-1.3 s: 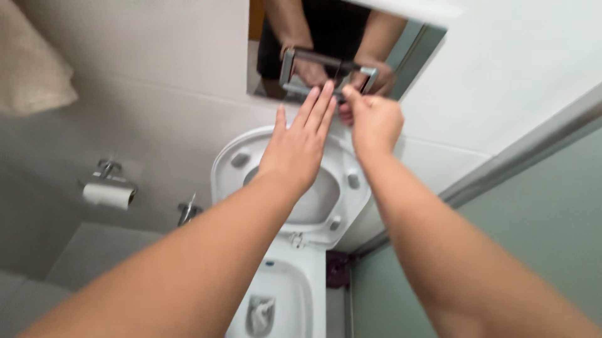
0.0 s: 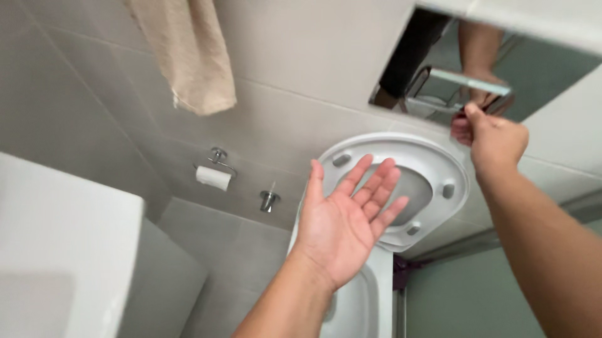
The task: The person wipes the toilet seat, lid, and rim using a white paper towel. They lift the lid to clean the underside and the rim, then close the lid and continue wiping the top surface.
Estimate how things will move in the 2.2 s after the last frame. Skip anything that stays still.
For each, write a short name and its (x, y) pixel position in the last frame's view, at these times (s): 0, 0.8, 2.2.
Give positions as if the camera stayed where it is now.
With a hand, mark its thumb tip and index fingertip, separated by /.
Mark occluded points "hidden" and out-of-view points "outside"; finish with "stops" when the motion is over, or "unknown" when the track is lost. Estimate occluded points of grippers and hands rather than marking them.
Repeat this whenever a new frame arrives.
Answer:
chrome flush button: (458, 95) (447, 80) hidden
left hand: (312, 160)/(372, 156) (407, 187)/(448, 183) outside
right hand: (470, 107)/(462, 119) (464, 90)/(455, 106) outside

